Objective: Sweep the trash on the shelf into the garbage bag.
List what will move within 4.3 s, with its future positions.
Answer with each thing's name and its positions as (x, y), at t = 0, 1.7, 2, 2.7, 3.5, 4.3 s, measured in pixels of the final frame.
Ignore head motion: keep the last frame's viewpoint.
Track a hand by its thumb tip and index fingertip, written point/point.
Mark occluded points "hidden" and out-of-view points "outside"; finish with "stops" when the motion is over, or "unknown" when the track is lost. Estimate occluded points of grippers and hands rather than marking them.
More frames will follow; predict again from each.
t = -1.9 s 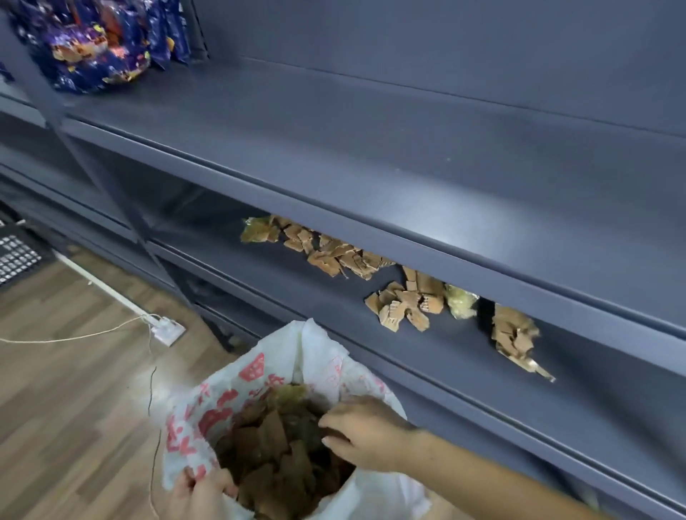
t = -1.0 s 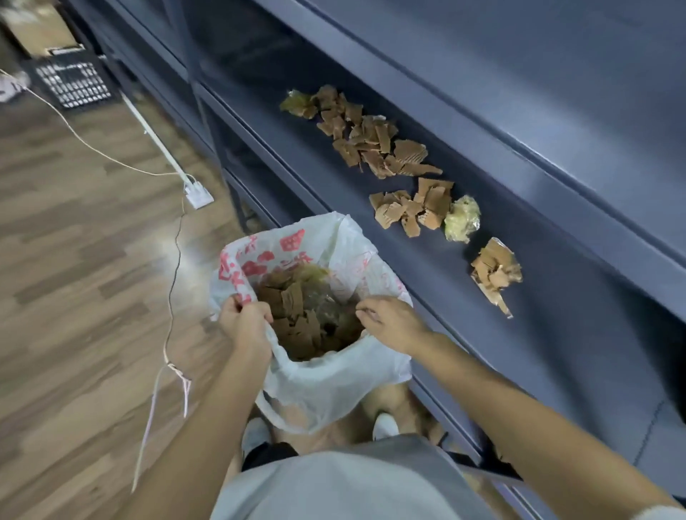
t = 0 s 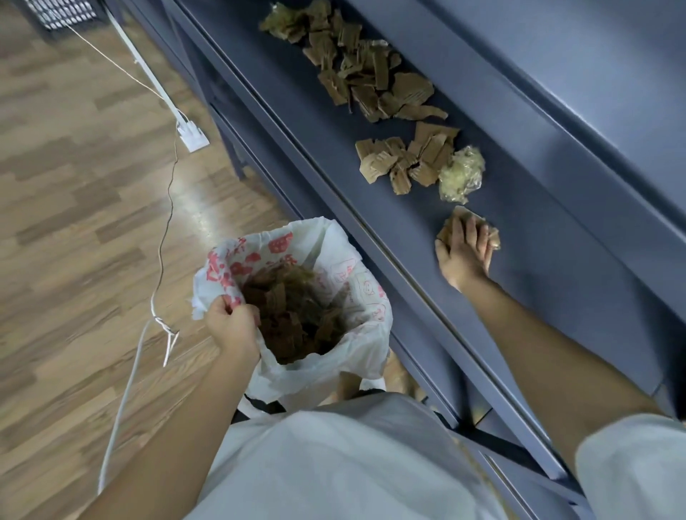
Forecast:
white garbage bag with red print: (295, 311) (301, 298) (294, 292) (286, 267) (292, 265) (276, 262)
crumpled pale yellow tape ball: (461, 175) (468, 167) (456, 162) (430, 188) (391, 206) (303, 273)
medium pile of cardboard scraps: (405, 158) (407, 158) (401, 158) (380, 179) (358, 196) (302, 221)
left hand: (242, 312)/(244, 305) (240, 287)/(247, 283) (234, 290)/(236, 282) (232, 248)/(229, 248) (246, 238)/(246, 238) (236, 237)/(231, 232)
right hand: (439, 240)/(459, 218) (435, 168)/(457, 139) (405, 166)/(418, 143) (370, 212)/(378, 181) (376, 245)/(344, 215) (297, 251)/(291, 222)

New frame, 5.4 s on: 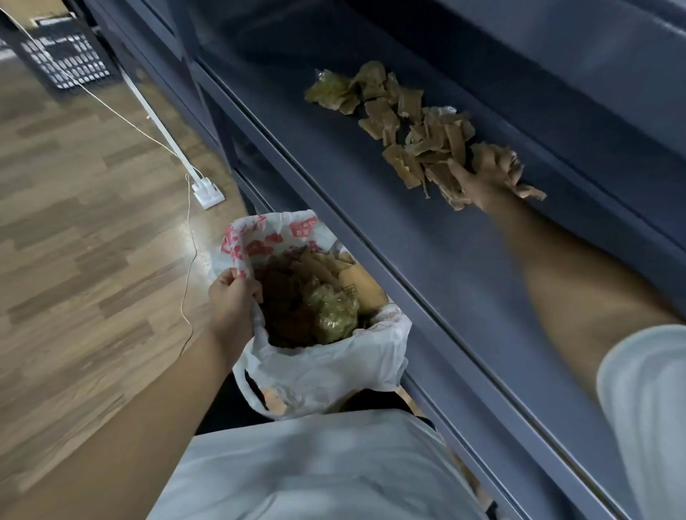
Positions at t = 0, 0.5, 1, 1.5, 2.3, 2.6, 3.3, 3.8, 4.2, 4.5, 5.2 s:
white garbage bag with red print: (314, 309) (309, 286) (303, 284) (294, 283) (274, 257) (271, 242) (274, 236) (272, 235) (267, 234) (246, 227) (232, 208)
crumpled pale yellow tape ball: (330, 309) (322, 290) (320, 287) (315, 286) (302, 274) (296, 262) (297, 252) hidden hidden hidden hidden
medium pile of cardboard scraps: (348, 281) (341, 264) (343, 263) hidden hidden hidden hidden hidden hidden hidden hidden
bunch of corrugated cardboard scraps: (472, 174) (445, 190) (416, 214) (383, 225) (284, 247) (283, 237) (284, 230) (286, 230) (283, 234) hidden hidden
cardboard scraps with white label: (407, 113) (407, 113) (407, 113) (407, 113) (407, 113) (393, 122) (390, 138) (363, 162) (335, 172) (307, 182) (259, 199)
crumpled olive-yellow tape wad: (331, 91) (331, 91) (331, 91) (331, 91) (331, 91) (331, 91) (331, 91) (310, 86) (306, 86) (306, 86) (301, 88)
left hand: (255, 294)/(258, 281) (254, 264)/(262, 250) (253, 263)/(256, 250) (254, 257)/(250, 245) (236, 235)/(230, 219) (230, 216)/(229, 197) (233, 211)/(235, 194) (236, 213)/(237, 197) (237, 209)/(235, 191) (229, 201)/(227, 183) (198, 199)/(192, 182)
right hand: (446, 162)/(479, 146) (411, 184)/(445, 159) (384, 217)/(416, 191) (347, 233)/(376, 201) (308, 206)/(319, 175) (380, 125)/(412, 94) (363, 142)/(395, 119) (337, 169)/(363, 140) (302, 196)/(326, 158) (264, 227)/(284, 214) (290, 97)/(307, 69)

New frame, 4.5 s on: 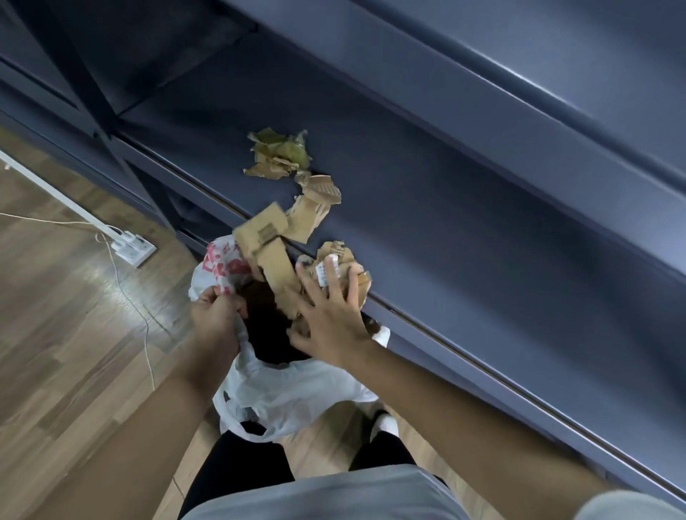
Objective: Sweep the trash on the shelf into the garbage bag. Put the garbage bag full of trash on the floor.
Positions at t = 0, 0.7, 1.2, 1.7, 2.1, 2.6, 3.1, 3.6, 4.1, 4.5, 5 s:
white garbage bag with red print: (281, 343) (248, 320) (246, 319) (213, 363) (229, 421) (244, 417) (250, 361) (248, 353) (188, 391) (188, 391) hidden
cardboard scraps with white label: (309, 257) (265, 292) (267, 295) (234, 344) (257, 410) (260, 414) (257, 363) (253, 351) (214, 376) (214, 376) hidden
crumpled olive-yellow tape wad: (277, 152) (269, 153) (262, 200) (218, 328) (227, 390) (241, 395) (246, 345) (241, 337) hidden hidden hidden
left hand: (240, 311)/(238, 298) (196, 316)/(187, 302) (200, 311)/(189, 301) (165, 349)/(147, 339) (164, 405)/(156, 388) (204, 388)/(195, 380) (218, 334)/(221, 334) (227, 332)/(227, 312) (225, 319)/(235, 282) (391, 295)/(424, 270) outside
right hand: (291, 329)/(295, 298) (262, 168)/(268, 129) (251, 226)/(260, 189) (226, 336)/(234, 306) (312, 378)/(335, 346) (316, 410)/(309, 419) (289, 375)/(289, 377) (282, 367)/(294, 358) (238, 319)/(258, 297) (359, 308)/(370, 263) outside

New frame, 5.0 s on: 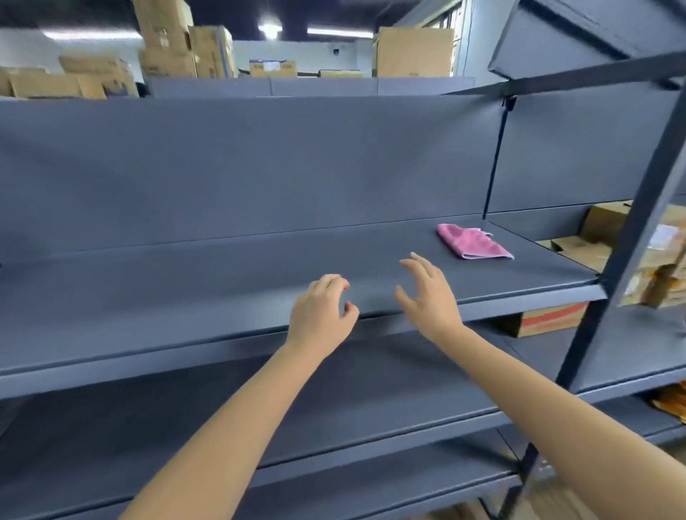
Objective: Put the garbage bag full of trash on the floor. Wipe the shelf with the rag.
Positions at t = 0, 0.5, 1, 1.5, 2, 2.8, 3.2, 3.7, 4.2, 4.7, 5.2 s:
pink rag: (472, 242) (472, 242) (471, 241) (458, 250) (557, 271) (497, 255) (507, 249) (435, 249) (416, 240) (480, 251) (497, 279)
left hand: (346, 298)/(345, 279) (412, 270)/(406, 259) (441, 252)/(432, 246) (432, 250)/(416, 240) (434, 252)/(414, 239) (432, 251)/(413, 238) (430, 251)/(414, 238) (424, 249)/(410, 239) (386, 251)/(370, 241) stops
right hand: (398, 286)/(400, 258) (445, 275)/(449, 258) (468, 249)/(469, 235) (449, 240)/(444, 234) (537, 256)/(537, 247) (480, 241)/(482, 238) (496, 235)/(491, 236) (429, 242)/(422, 233) (404, 234)/(404, 229) (466, 243)/(463, 236) (475, 268)/(469, 257)

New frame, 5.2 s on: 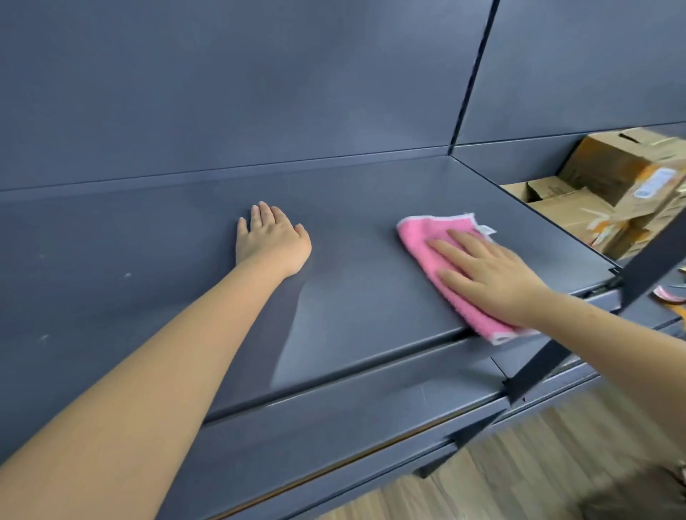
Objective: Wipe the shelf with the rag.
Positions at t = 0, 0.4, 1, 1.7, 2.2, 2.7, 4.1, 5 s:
pink rag: (463, 273) (391, 271) (350, 264) (347, 280) (320, 279) (324, 235) (300, 195) (254, 251)
left hand: (292, 225)/(267, 204) (293, 225)/(269, 207) (267, 253)/(250, 225) (260, 253)/(249, 230) (221, 248)/(215, 238) (219, 247)/(213, 240) (214, 241)/(212, 227) (165, 244)/(169, 233)
right hand: (433, 268)/(425, 235) (357, 264)/(357, 232) (313, 257)/(318, 229) (316, 279)/(311, 240) (273, 273)/(289, 231) (290, 233)/(300, 211) (272, 192)/(282, 180) (211, 247)/(222, 219)

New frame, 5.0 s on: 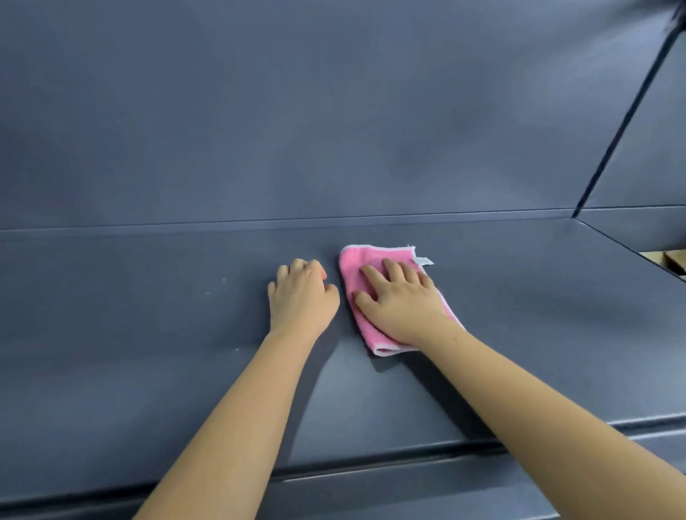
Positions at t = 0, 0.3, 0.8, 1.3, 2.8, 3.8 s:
pink rag: (391, 297) (413, 343) (402, 328) (470, 366) (335, 248) (338, 249)
left hand: (319, 281)/(319, 271) (318, 281)/(319, 274) (318, 285)/(318, 276) (295, 274)/(295, 268) (280, 268)/(288, 263) (259, 268)/(275, 263)
right hand: (358, 289)/(363, 264) (384, 339)/(371, 295) (364, 317)/(370, 284) (434, 360)/(428, 306) (307, 244)/(318, 230) (308, 246)/(316, 231)

